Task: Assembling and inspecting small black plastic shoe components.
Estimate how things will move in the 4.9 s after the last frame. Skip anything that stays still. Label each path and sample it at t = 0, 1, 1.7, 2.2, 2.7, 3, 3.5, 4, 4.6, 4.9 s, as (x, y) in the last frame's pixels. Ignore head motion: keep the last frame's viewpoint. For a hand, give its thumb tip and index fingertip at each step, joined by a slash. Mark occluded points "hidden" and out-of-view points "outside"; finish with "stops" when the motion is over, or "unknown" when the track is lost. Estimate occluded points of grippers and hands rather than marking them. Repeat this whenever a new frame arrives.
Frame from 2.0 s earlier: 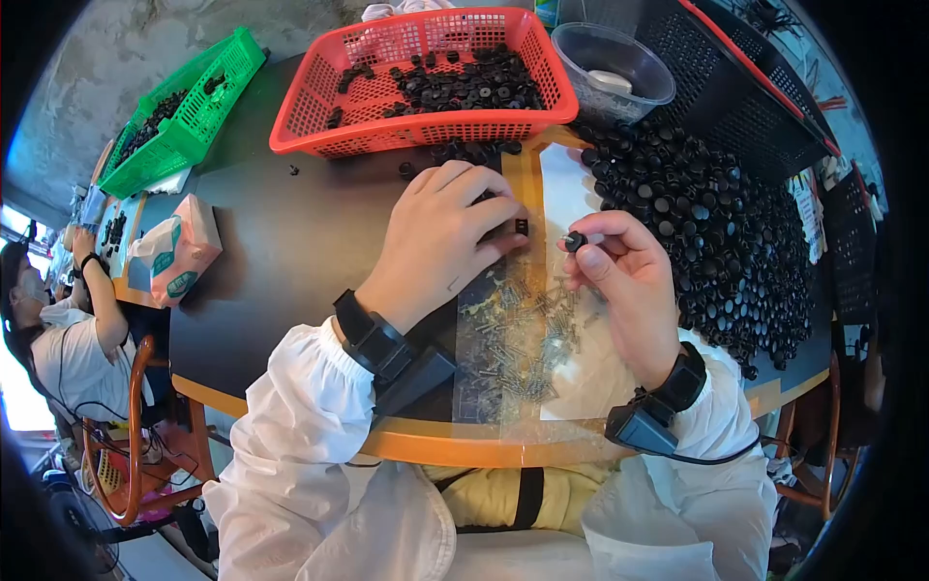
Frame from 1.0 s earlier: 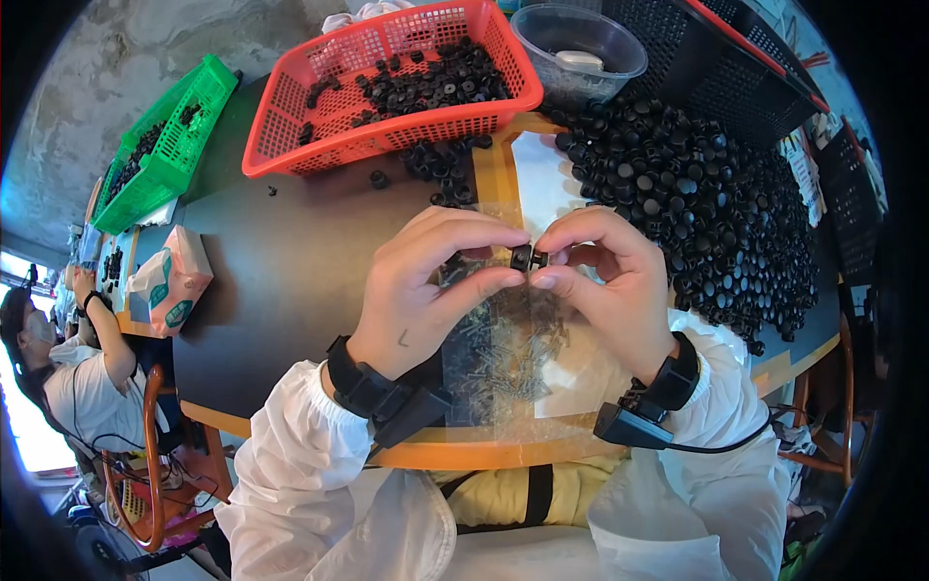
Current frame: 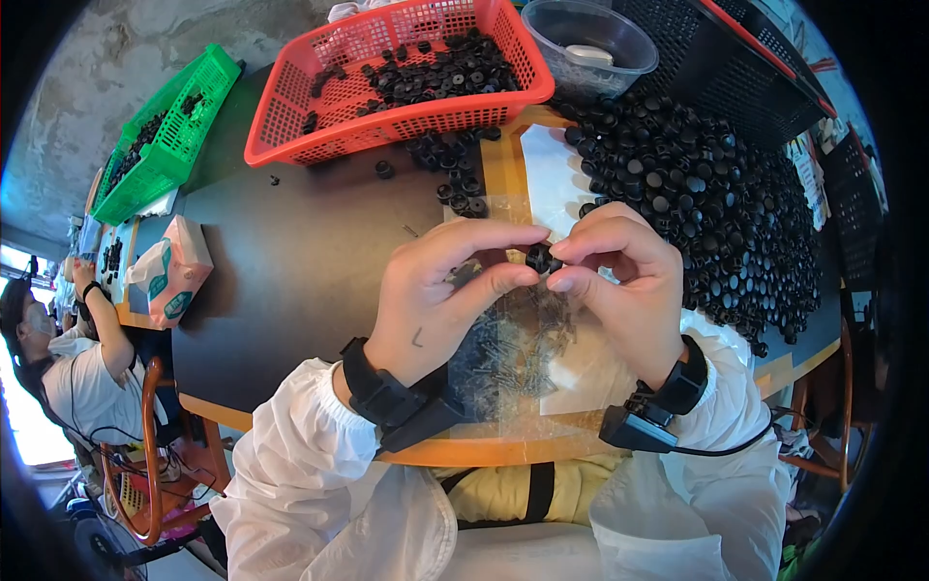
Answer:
small black plastic cap: (555, 261) (544, 284) (541, 290) hidden hidden hidden hidden hidden hidden hidden
black plastic round socket: (537, 257) (535, 283) (533, 289) hidden hidden hidden hidden hidden hidden hidden
small black plastic cap: hidden hidden hidden hidden hidden hidden (563, 205) (551, 231) (544, 239) (541, 248)
left hand: (525, 280)/(533, 234) (523, 286)/(534, 265) (517, 295)/(543, 274) (464, 206)/(474, 173) (345, 165)/(353, 144) (362, 168)/(366, 149) (485, 285)/(494, 278) (486, 276)/(496, 263) (511, 263)/(521, 215) (513, 266)/(522, 204)
right hand: (543, 286)/(555, 256) (533, 309)/(513, 258) (532, 312)/(519, 275) (751, 142)/(761, 132) (571, 194)/(554, 166) (496, 212)/(482, 190) (566, 223)/(565, 198) (555, 246)/(549, 225) (553, 248)/(538, 217) (547, 257)/(539, 233)

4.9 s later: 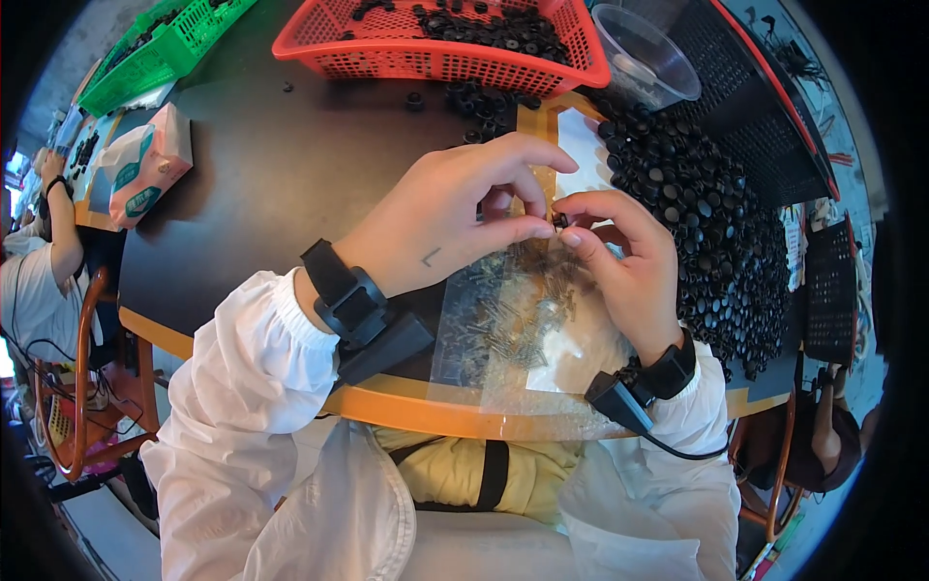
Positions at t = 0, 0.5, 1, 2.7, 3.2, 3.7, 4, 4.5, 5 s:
small black plastic cap: (560, 221) (591, 189) (571, 206) (566, 212) (574, 223) (570, 263) (573, 268) (664, 181) hidden
black plastic round socket: hidden hidden hidden (551, 209) (557, 218) (562, 262) (566, 271) (658, 178) hidden
left hand: (531, 230)/(559, 171) (468, 185)/(466, 167) (465, 178)/(461, 157) (537, 234)/(557, 186) (538, 236)/(553, 196) (536, 253)/(574, 237) (533, 272)/(586, 261) (528, 215)/(543, 149) (493, 157)/(521, 149)
right hand: (565, 231)/(561, 206) (596, 198)/(588, 180) (574, 219)/(568, 196) (562, 234)/(566, 200) (569, 241)/(578, 207) (559, 286)/(548, 242) (555, 291)/(552, 258) (653, 204)/(653, 167) (752, 183)/(760, 189)

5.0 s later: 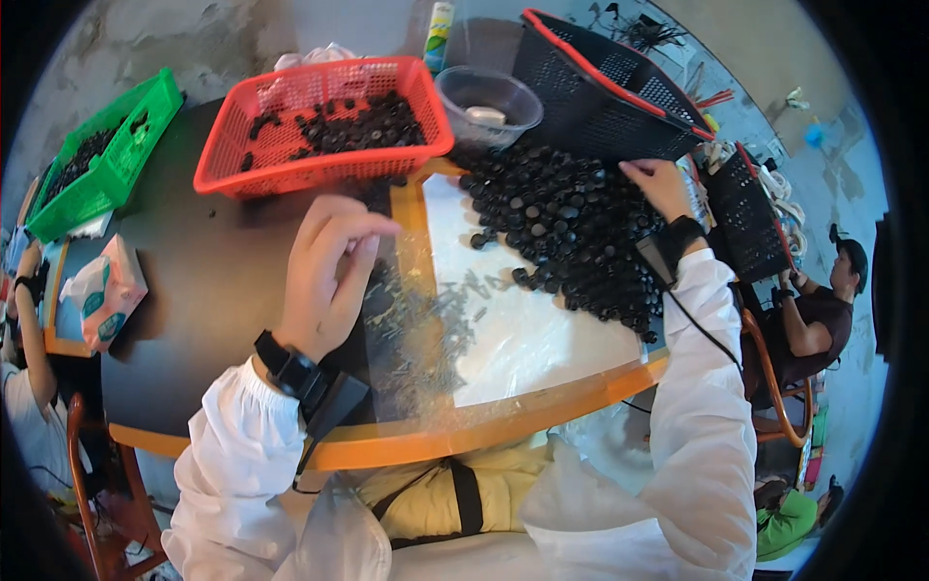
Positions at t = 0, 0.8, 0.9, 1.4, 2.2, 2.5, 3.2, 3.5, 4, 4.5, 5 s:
small black plastic cap: hidden (401, 260) (419, 241) (451, 265) (440, 277) (443, 261) (440, 261) (438, 263) (453, 247) (463, 242) (429, 261)
left hand: (373, 240)/(390, 229) (373, 263)/(371, 249) (383, 302)/(381, 289) (390, 316)/(397, 306) (398, 288)/(405, 274) (397, 273)/(404, 258) (415, 282)/(413, 254) (415, 280)/(408, 242) (390, 247)/(394, 203) (346, 257)/(338, 231) (402, 284)/(411, 247)
right hand: (621, 167)/(633, 168) (408, 270)/(396, 254) (423, 254)/(417, 234) (454, 283)/(446, 256) (438, 293)/(436, 264) (446, 273)/(436, 248) (444, 269)/(435, 252) (442, 272)/(433, 252) (462, 258)/(451, 235) (473, 249)/(461, 233) (434, 276)/(433, 250)

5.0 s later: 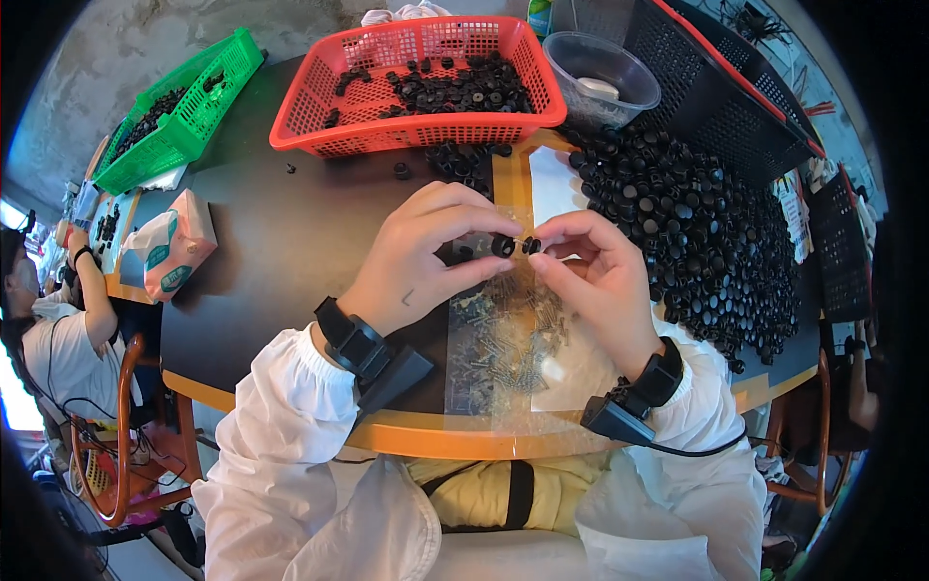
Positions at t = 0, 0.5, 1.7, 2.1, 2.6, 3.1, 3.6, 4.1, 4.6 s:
small black plastic cap: (531, 245) (525, 259) (530, 268) (532, 289) (535, 303) hidden hidden hidden hidden
black plastic round socket: (502, 245) (507, 257) (515, 268) (521, 286) (528, 305) hidden hidden hidden hidden
bunch of black plastic parts: (462, 163) (462, 163) (462, 163) (462, 163) (462, 163) (462, 163) (462, 163) (467, 170) (471, 187)
left hand: (497, 266)/(513, 228) (504, 277)/(511, 241) (506, 286)/(512, 246) (500, 295)/(525, 271) (508, 313)/(536, 293) (484, 257)/(487, 195) (405, 177)/(428, 180) (408, 176)/(403, 146) (435, 207)/(461, 150)
right hand: (534, 264)/(536, 234) (531, 276)/(530, 247) (530, 281)/(537, 258) (524, 304)/(514, 268) (531, 320)/(514, 294) (710, 171)/(719, 149) (741, 160)/(751, 162) (518, 191)/(503, 155) (509, 203)/(492, 154)

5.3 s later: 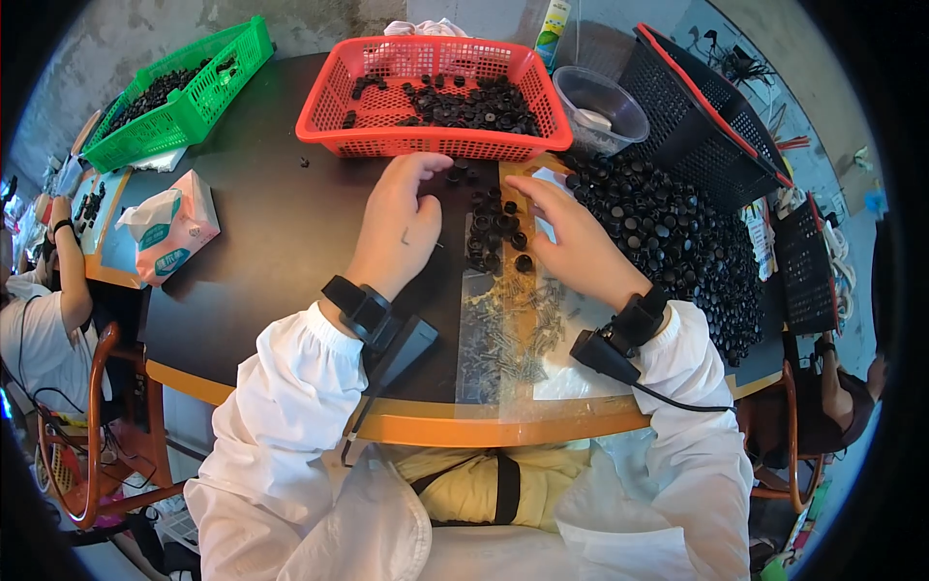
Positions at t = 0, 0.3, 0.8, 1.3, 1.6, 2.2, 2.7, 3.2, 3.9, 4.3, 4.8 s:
black plastic round socket: (524, 263) (524, 263) (524, 263) (537, 246) (529, 253) (523, 265) (550, 255) stops
small black plastic cap: hidden hidden hidden hidden hidden (512, 232) (512, 232) (524, 228) (524, 239) (532, 239) (576, 209)
thin metal pin: hidden hidden hidden hidden hidden (511, 223) (504, 210) (512, 221) (517, 240) hidden hidden
left hand: (426, 203)/(445, 162) (431, 213)/(448, 155) (427, 217)/(468, 179) (480, 293)/(492, 284) (480, 292)/(488, 283) (497, 224)/(505, 209) (490, 217)/(497, 200) (497, 227)/(501, 210) (494, 240)/(510, 227) (503, 242)/(519, 230) (516, 229)/(522, 199)
right hand: (538, 235)/(515, 181) (515, 237)/(481, 174) (568, 251)/(539, 214) (539, 264)/(539, 237) (527, 266)/(527, 234) (528, 279)/(530, 249) (528, 239)/(531, 215) (525, 242)/(532, 219) (518, 256)/(522, 229) (533, 245)/(532, 223) (576, 221)/(574, 194)

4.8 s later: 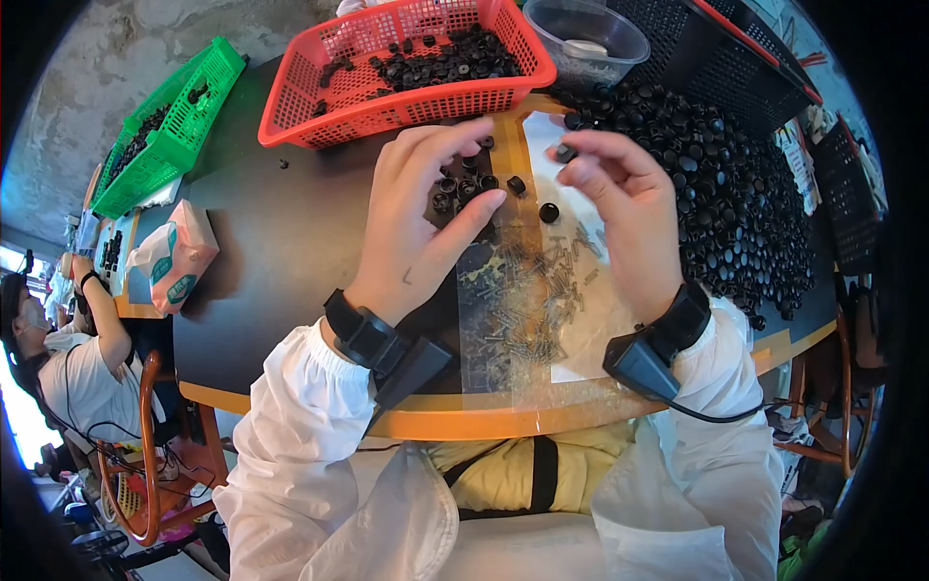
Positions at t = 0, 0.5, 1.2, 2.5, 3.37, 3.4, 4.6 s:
small black plastic cap: (565, 153) (576, 144) (528, 203) (532, 226) (530, 229) (529, 229) hidden
black plastic round socket: hidden (531, 192) (502, 206) (511, 226) (520, 232) (519, 232) hidden
left hand: (499, 189)/(498, 154) (525, 216)/(537, 185) (496, 224)/(497, 184) (497, 243)/(497, 202) (522, 256)/(519, 207) (522, 255)/(520, 208) (502, 268)/(528, 219)
right hand: (569, 167)/(563, 136) (579, 153)/(567, 131) (530, 224)/(533, 190) (523, 251)/(538, 220) (537, 248)/(542, 216) (539, 245)/(541, 212) (528, 265)/(496, 243)

